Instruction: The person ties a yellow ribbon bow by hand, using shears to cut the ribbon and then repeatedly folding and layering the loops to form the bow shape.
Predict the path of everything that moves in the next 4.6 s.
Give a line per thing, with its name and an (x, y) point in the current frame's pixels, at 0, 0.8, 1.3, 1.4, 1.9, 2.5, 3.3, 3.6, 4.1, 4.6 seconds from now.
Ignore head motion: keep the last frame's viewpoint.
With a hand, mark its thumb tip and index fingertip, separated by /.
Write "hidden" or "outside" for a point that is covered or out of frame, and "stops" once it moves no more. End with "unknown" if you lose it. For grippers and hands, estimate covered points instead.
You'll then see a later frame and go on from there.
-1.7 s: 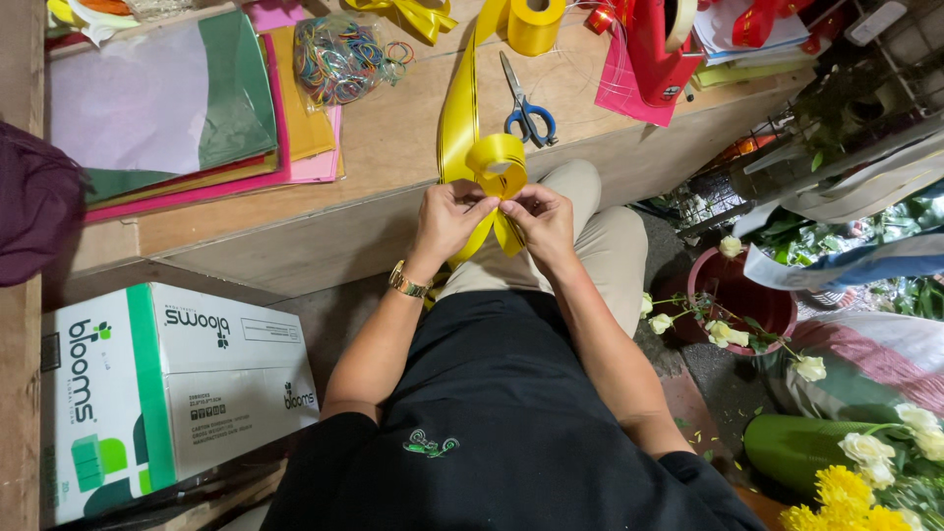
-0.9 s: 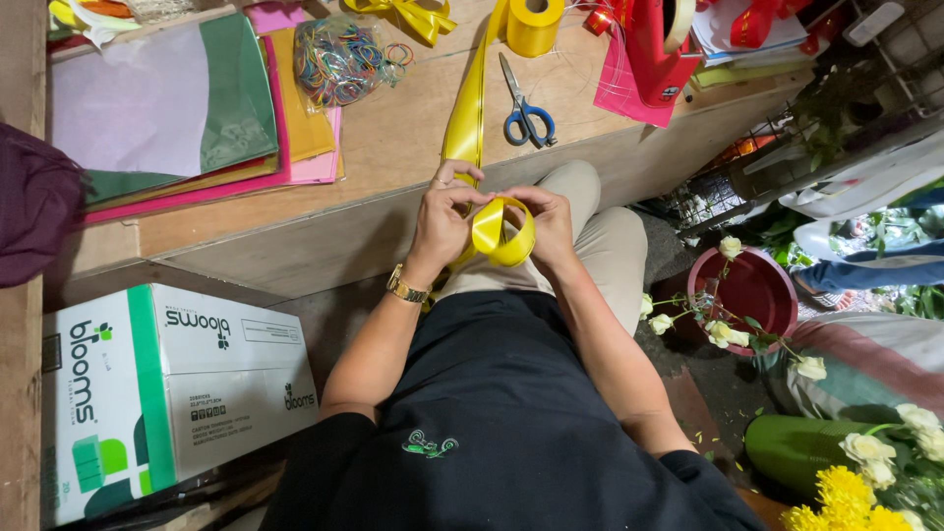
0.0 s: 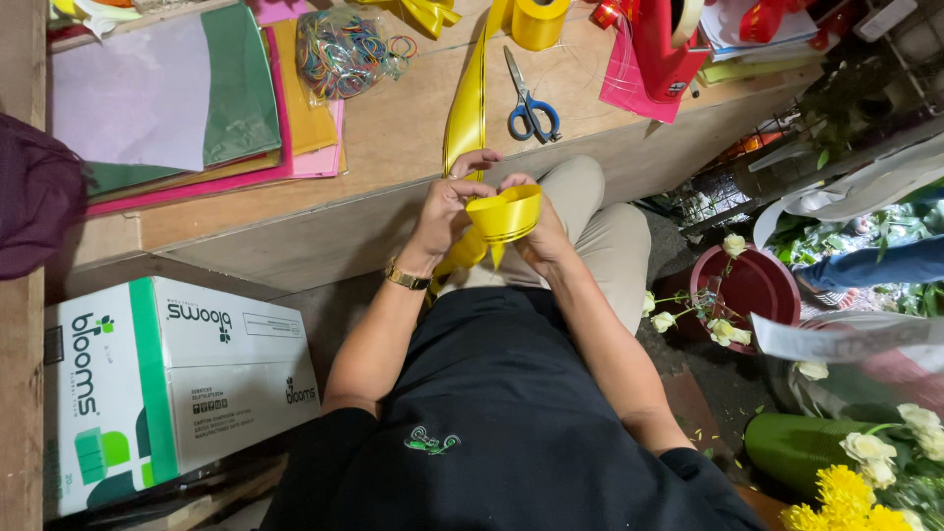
yellow ribbon being folded into a bow: (500, 220) (356, 129) (495, 215) (496, 215) (500, 211) (481, 190) (499, 197) (498, 190) (484, 184) (447, 145)
left hand: (504, 215)/(501, 199) (355, 131)/(343, 129) (499, 205)/(499, 196) (502, 208)/(502, 197) (503, 216)/(491, 210) (481, 188)/(474, 185) (502, 199)/(492, 196) (499, 198)/(493, 183) (484, 181)/(482, 175) (420, 156)/(420, 158)
right hand: (492, 224)/(503, 187) (511, 218)/(507, 214) (500, 211)/(505, 203) (502, 210)/(507, 203) (499, 209)/(507, 203) (506, 205)/(506, 199) (502, 198)/(507, 188) (501, 197)/(504, 188) (520, 189)/(522, 184) (535, 210)/(561, 152)

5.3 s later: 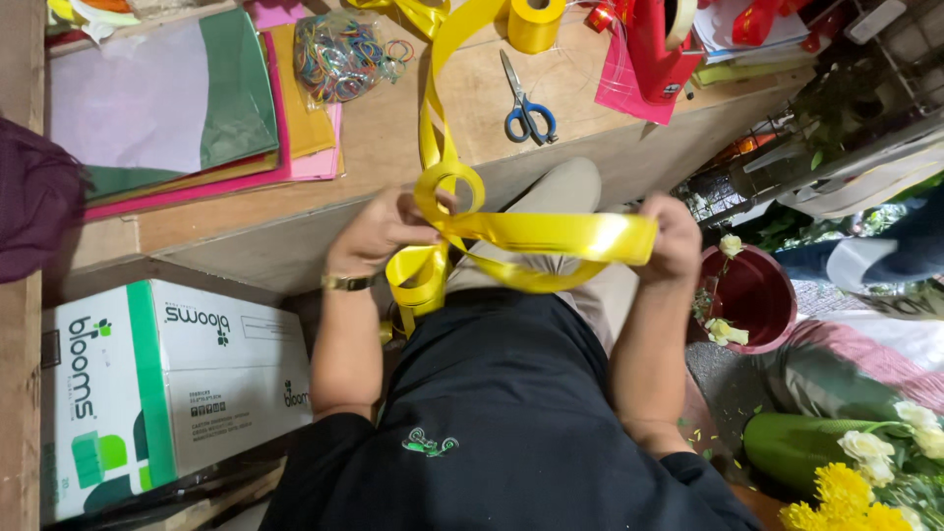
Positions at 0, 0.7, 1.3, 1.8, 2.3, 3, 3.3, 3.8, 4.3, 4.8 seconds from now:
yellow ribbon being folded into a bow: (445, 227) (510, 208) (506, 190) (511, 186) (508, 187) (509, 186) (511, 193) (498, 193) (398, 150) (340, 140)
left hand: (446, 237)/(452, 215) (510, 211)/(508, 205) (514, 196)/(508, 186) (508, 195)/(505, 185) (503, 197)/(498, 190) (498, 196)/(494, 192) (503, 200)/(496, 193) (495, 201)/(496, 195) (396, 138)/(405, 134) (343, 137)/(344, 143)
right hand: (644, 242)/(639, 231) (511, 200)/(516, 183) (516, 191)/(516, 178) (511, 194)/(518, 188) (504, 195)/(510, 194) (506, 193)/(503, 193) (498, 197)/(514, 177) (493, 203)/(514, 177) (468, 242)/(454, 195) (540, 226)/(549, 176)

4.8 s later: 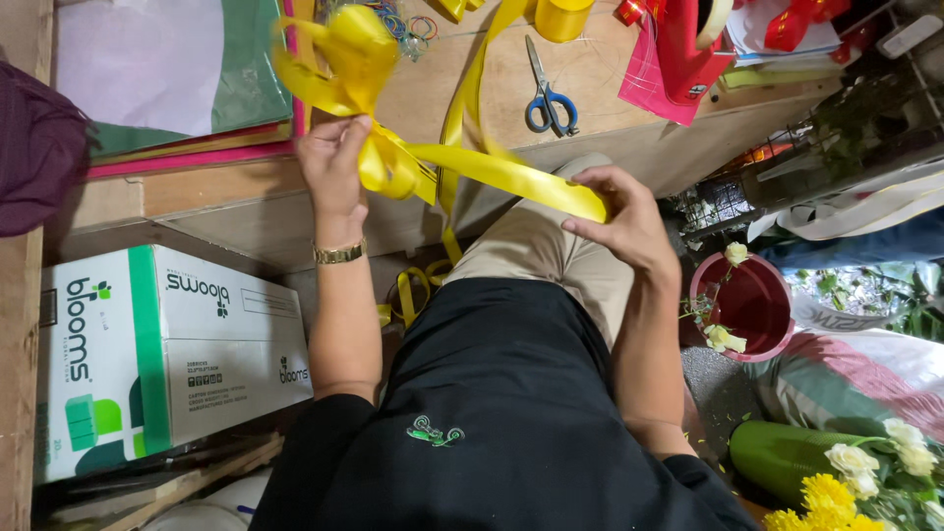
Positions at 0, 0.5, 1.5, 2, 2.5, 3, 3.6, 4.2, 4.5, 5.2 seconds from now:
yellow ribbon being folded into a bow: (366, 121) (511, 193) (511, 171) (513, 172) (514, 175) (506, 175) (404, 129) (422, 127) (425, 128) (433, 132)
left hand: (368, 117)/(368, 124) (491, 200)/(491, 198) (509, 183)/(503, 189) (510, 184)/(506, 184) (519, 191)/(514, 186) (498, 188)/(495, 188) (404, 132)/(400, 138) (421, 131)/(414, 139) (425, 132)/(420, 138) (426, 139)/(426, 140)
right hand: (560, 224)/(573, 173) (539, 194)/(537, 189) (513, 181)/(525, 162) (517, 191)/(512, 178) (517, 194)/(509, 180) (508, 189)/(494, 172) (651, 80)/(656, 91) (651, 102)/(669, 112) (649, 73)/(651, 72) (664, 40)/(660, 37)

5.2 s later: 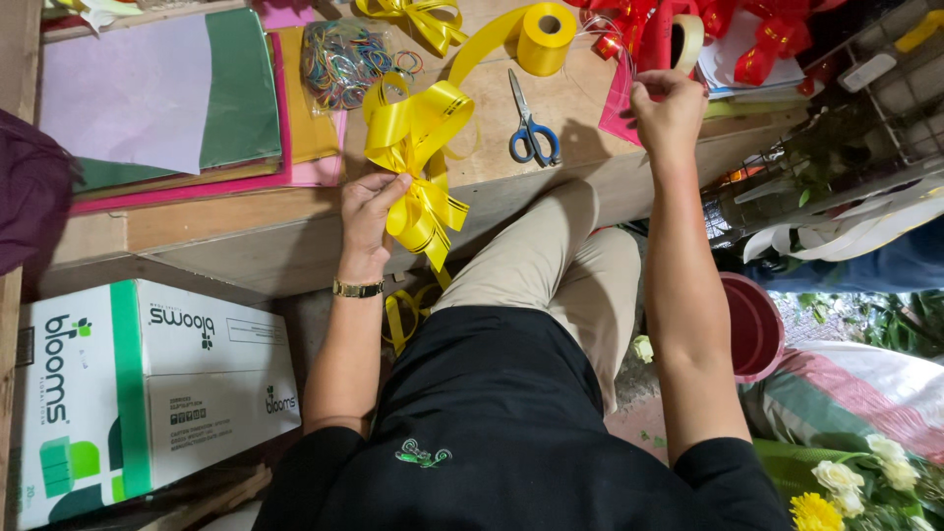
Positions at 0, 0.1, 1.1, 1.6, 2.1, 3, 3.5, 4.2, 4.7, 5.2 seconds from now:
yellow ribbon being folded into a bow: (415, 171) (416, 173) (510, 218) (513, 227) (525, 226) (495, 235) (491, 198) (496, 247) stops
thin silver wire: (625, 91) (624, 90) hidden hidden hidden hidden hidden hidden (518, 229) (527, 322)
left hand: (408, 178)/(409, 179) (410, 179)/(410, 180) (503, 228)/(501, 218) (503, 235)/(496, 227) (497, 227)/(505, 222) (487, 240)/(491, 231) (528, 289)/(535, 235) (503, 247)/(513, 233) (508, 238)/(502, 238) (511, 231)/(498, 239)
right hand: (636, 83)/(632, 80) (637, 87)/(632, 81) (502, 230)/(508, 207) (503, 236)/(515, 241) (507, 229)/(513, 224) (499, 241)/(504, 235) (507, 233)/(506, 230) (514, 231)/(518, 236) (523, 221)/(531, 208) (509, 230)/(506, 224)

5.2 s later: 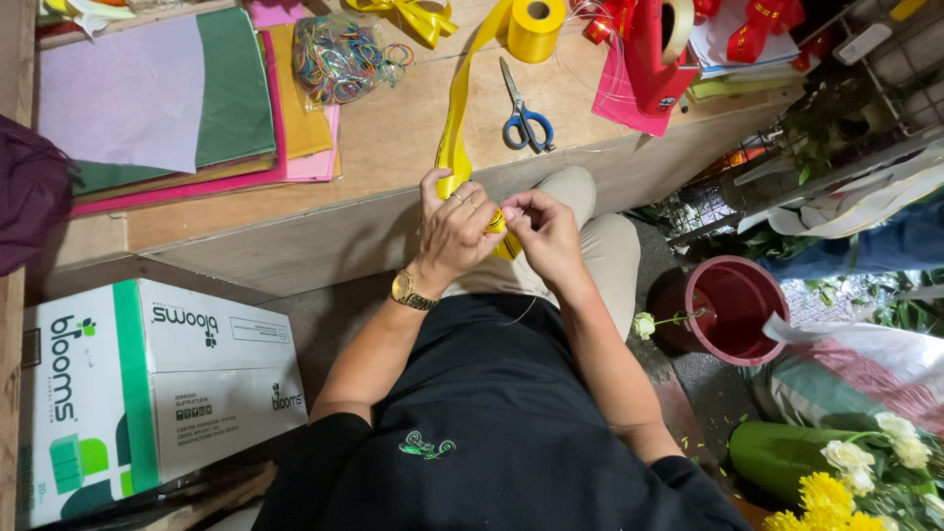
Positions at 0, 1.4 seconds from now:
yellow ribbon being folded into a bow: (497, 227) (481, 264)
thin silver wire: (525, 302) (500, 237)
left hand: (505, 210)/(493, 219) (498, 247)/(492, 238)
right hand: (504, 211)/(500, 205) (504, 232)/(504, 233)

